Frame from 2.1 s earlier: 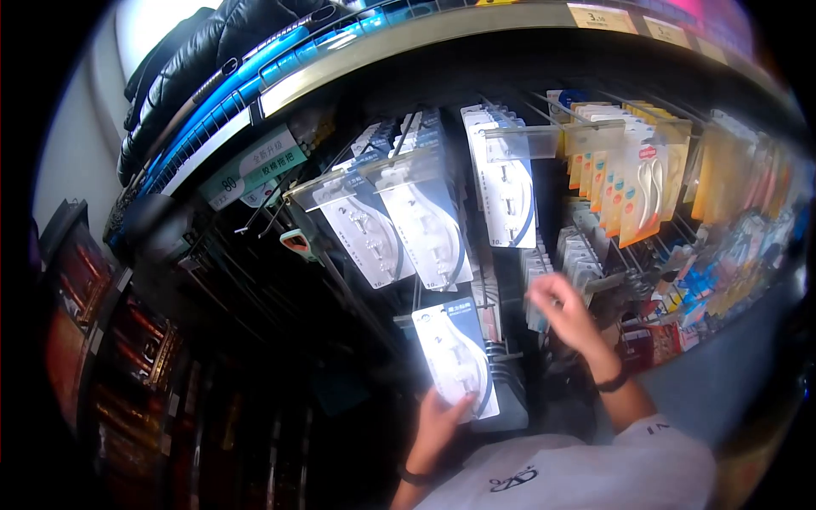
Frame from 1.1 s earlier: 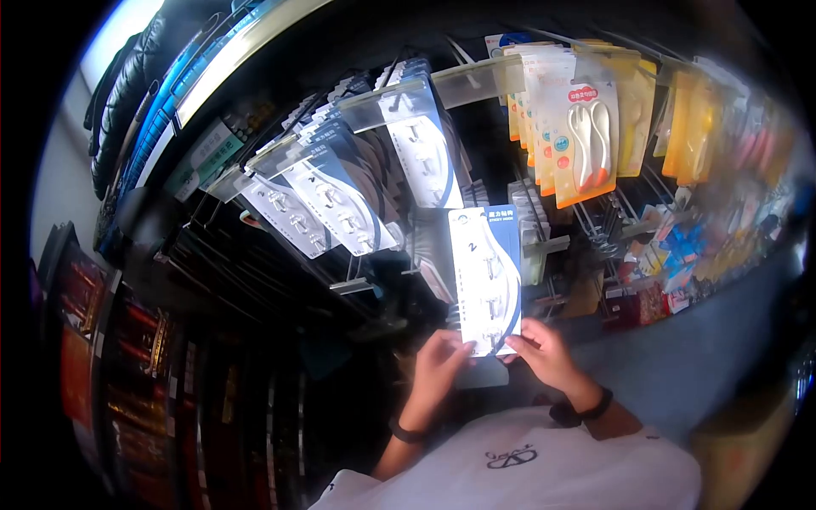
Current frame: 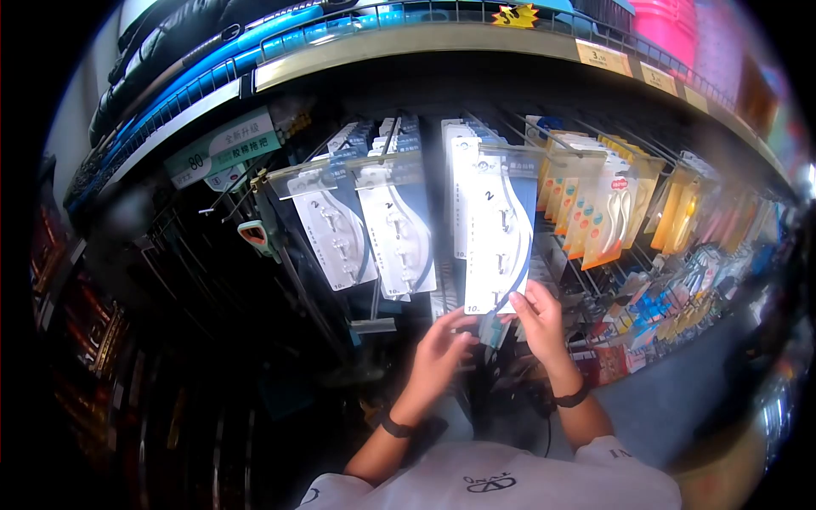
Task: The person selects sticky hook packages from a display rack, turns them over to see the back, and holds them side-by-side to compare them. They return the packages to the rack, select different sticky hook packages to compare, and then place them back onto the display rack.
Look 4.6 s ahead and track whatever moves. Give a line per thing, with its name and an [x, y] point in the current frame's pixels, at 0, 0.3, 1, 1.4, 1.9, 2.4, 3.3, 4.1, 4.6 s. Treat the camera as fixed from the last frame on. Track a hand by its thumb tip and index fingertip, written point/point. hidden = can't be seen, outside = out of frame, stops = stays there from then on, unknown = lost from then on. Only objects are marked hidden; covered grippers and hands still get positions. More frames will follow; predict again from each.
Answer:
white and blue sticky hook package: [498, 232] [490, 230] [485, 218] stops
white and blue sticky hook package: hidden hidden hidden hidden hidden [397, 284] [399, 271] [401, 288] [400, 323]
left hand: [465, 336]/[463, 310] [460, 344]/[454, 314] [441, 371]/[438, 351] [437, 386]/[440, 377] [368, 414]/[367, 406] [343, 405]/[346, 400] [373, 289]/[376, 286] [373, 305]/[379, 302] [383, 313]/[384, 305]
right hand: [515, 295]/[507, 284] [510, 288]/[502, 278] [508, 256]/[516, 240] [474, 339]/[474, 323] [403, 356]/[404, 346] [388, 310]/[410, 299] [386, 295]/[395, 284] [402, 314]/[412, 305] [405, 314]/[410, 306]

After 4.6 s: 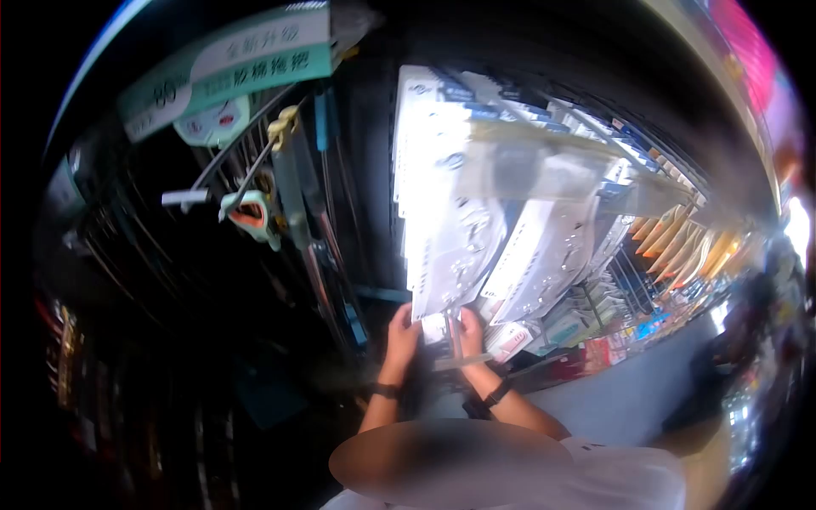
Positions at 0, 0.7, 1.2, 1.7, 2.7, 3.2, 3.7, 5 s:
white and blue sticky hook package: [436, 328] [424, 332] [440, 355] [449, 389] [599, 380] [628, 366] [626, 364] [626, 353]
white and blue sticky hook package: hidden hidden [432, 351] [436, 392] [575, 400] [624, 381] [616, 381] [604, 390]
left hand: [421, 319]/[420, 308] [402, 323]/[402, 318] [412, 362]/[414, 362] [415, 402]/[416, 396] [580, 444]/[574, 428] [622, 425]/[617, 411] [617, 425]/[608, 412] [609, 407]/[625, 405]
right hand: [449, 320]/[453, 309] [447, 341]/[449, 334] [466, 374]/[468, 367] [475, 403]/[476, 398] [623, 412]/[621, 409] [645, 403]/[640, 400] [645, 397]/[641, 392] [647, 383]/[647, 371]

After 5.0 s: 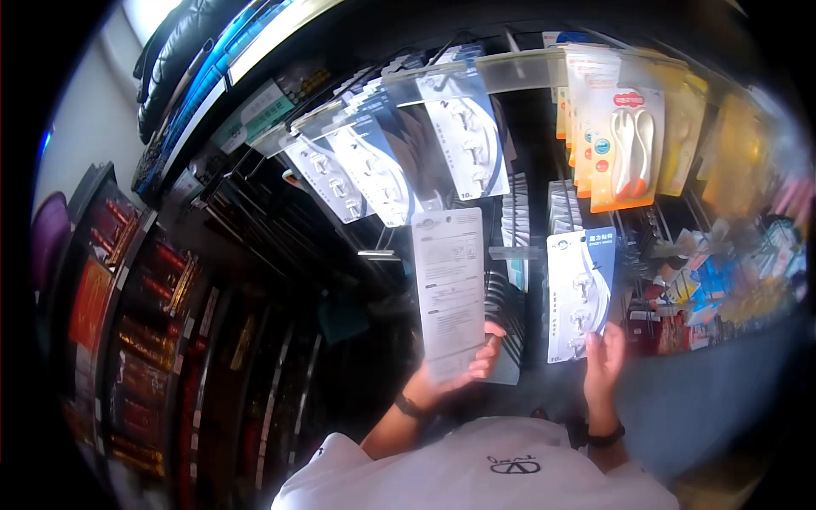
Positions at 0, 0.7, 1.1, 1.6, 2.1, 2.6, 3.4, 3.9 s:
white and blue sticky hook package: [579, 293] [654, 316] [660, 334] [553, 298] [486, 201] [466, 165] [475, 157] [475, 143]
white and blue sticky hook package: [450, 293] [446, 296] [462, 306] [484, 312] [406, 320] [378, 312] [435, 283] [416, 280]
left hand: [463, 320]/[498, 332] [464, 340]/[495, 344] [479, 330]/[491, 354] [470, 351]/[478, 327] [385, 349]/[393, 340] [355, 335]/[364, 329] [410, 314]/[418, 306] [398, 315]/[404, 304]
right hand: [591, 338]/[598, 323] [641, 339]/[614, 344] [645, 349]/[623, 354] [550, 345]/[551, 321] [495, 253]/[502, 238] [468, 215]/[478, 201] [491, 202]/[497, 190] [493, 183]/[505, 167]

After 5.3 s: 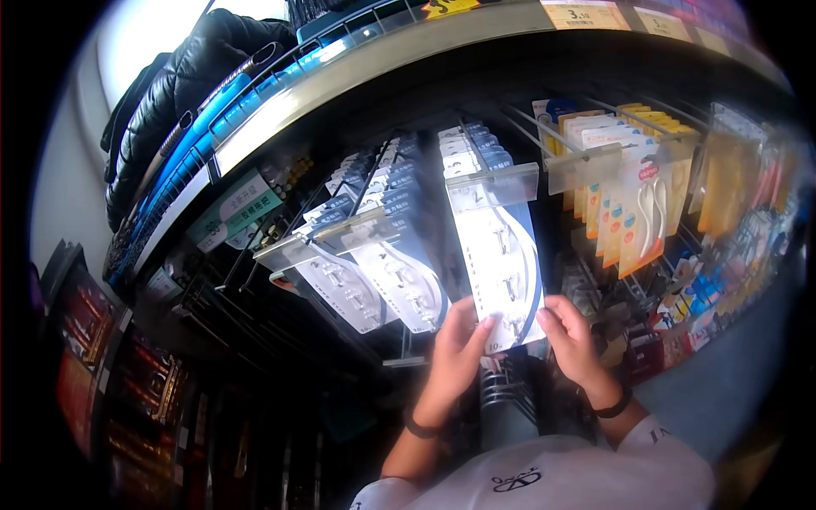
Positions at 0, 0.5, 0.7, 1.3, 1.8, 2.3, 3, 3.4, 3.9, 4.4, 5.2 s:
white and blue sticky hook package: [501, 264] [494, 244] [494, 241] [491, 225] [483, 205] [489, 216] [490, 206] [494, 209] stops
left hand: [493, 321]/[487, 300] [509, 301]/[486, 256] [509, 290]/[487, 245] [506, 264]/[485, 225] [502, 243]/[475, 210] [510, 244]/[461, 225] [503, 200]/[488, 190] [505, 196]/[494, 188] [486, 193]/[483, 193] [433, 190]/[456, 182] [455, 215]/[485, 216]
right hand: [541, 314]/[534, 309] [530, 289]/[542, 258] [521, 292]/[527, 243] [511, 266]/[514, 219] [503, 248]/[506, 204] [507, 266]/[530, 218] [499, 217]/[509, 189] [521, 169]/[500, 182] [524, 160]/[515, 171] [517, 168]/[501, 181] [536, 195]/[524, 199]

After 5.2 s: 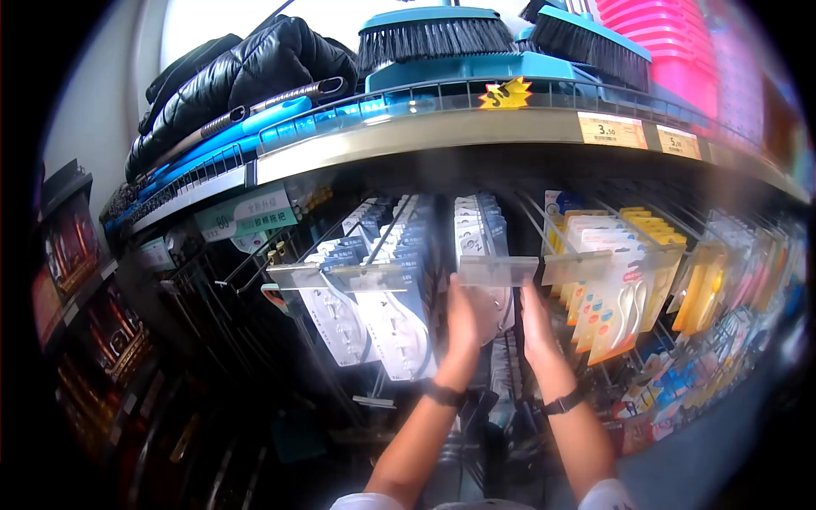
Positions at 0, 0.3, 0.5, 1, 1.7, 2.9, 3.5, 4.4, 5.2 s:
white and blue sticky hook package: hidden hidden hidden hidden hidden hidden hidden [400, 332] [389, 346]
left hand: [453, 281]/[479, 287] [462, 294]/[471, 292] [470, 299]/[467, 292] [444, 424]/[424, 404] [183, 504]/[169, 463] [378, 401]/[377, 386] [391, 339]/[395, 339] [397, 338]/[401, 335] [389, 347]/[387, 340]
right hand: [530, 278]/[518, 279] [509, 301]/[510, 295] [508, 310]/[515, 301] [514, 398]/[521, 363] outside [404, 388]/[411, 379] [394, 344]/[403, 329] [400, 342]/[407, 326] [393, 355]/[399, 345]

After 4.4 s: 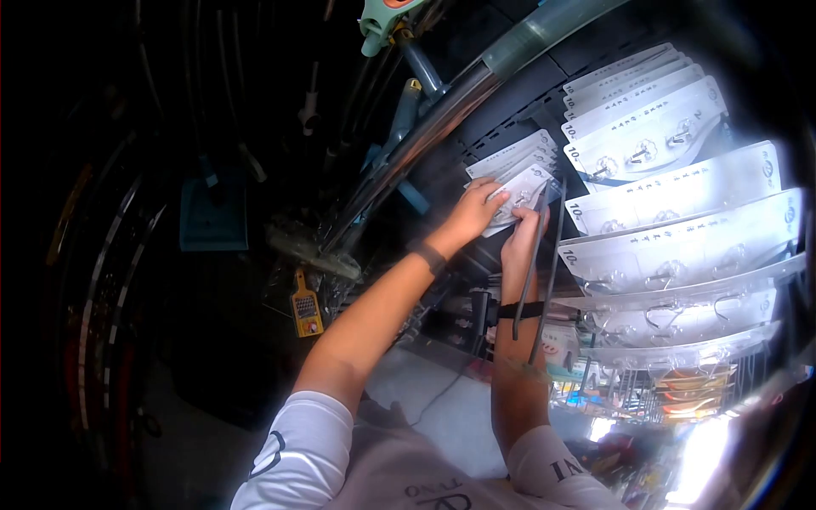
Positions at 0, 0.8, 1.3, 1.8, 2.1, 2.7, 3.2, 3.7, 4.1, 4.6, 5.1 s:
white and blue sticky hook package: [520, 196] [515, 220] [508, 252] [504, 311] [484, 356] [462, 408] [529, 455] [576, 447] [596, 440] stops
white and blue sticky hook package: [515, 190] [509, 213] [502, 246] [493, 298] [475, 343] [449, 394] [478, 405] [554, 433] [569, 425] [580, 433] [574, 438]
left hand: [505, 195]/[501, 187] [508, 215]/[504, 197] [503, 234]/[498, 227] [481, 291]/[478, 282] [465, 329]/[466, 318] [435, 397]/[439, 382] [459, 450]/[461, 434] [538, 474]/[543, 444] [552, 461]/[549, 446] [559, 468]/[558, 454] [548, 478]/[548, 461]
right hand: [518, 212]/[532, 192] [515, 238]/[523, 223] [503, 274]/[518, 261] [485, 329]/[504, 314] [480, 360]/[490, 347] [465, 403]/[471, 395] [529, 449]/[534, 437] [581, 449]/[583, 437] [582, 456]/[578, 451] stops

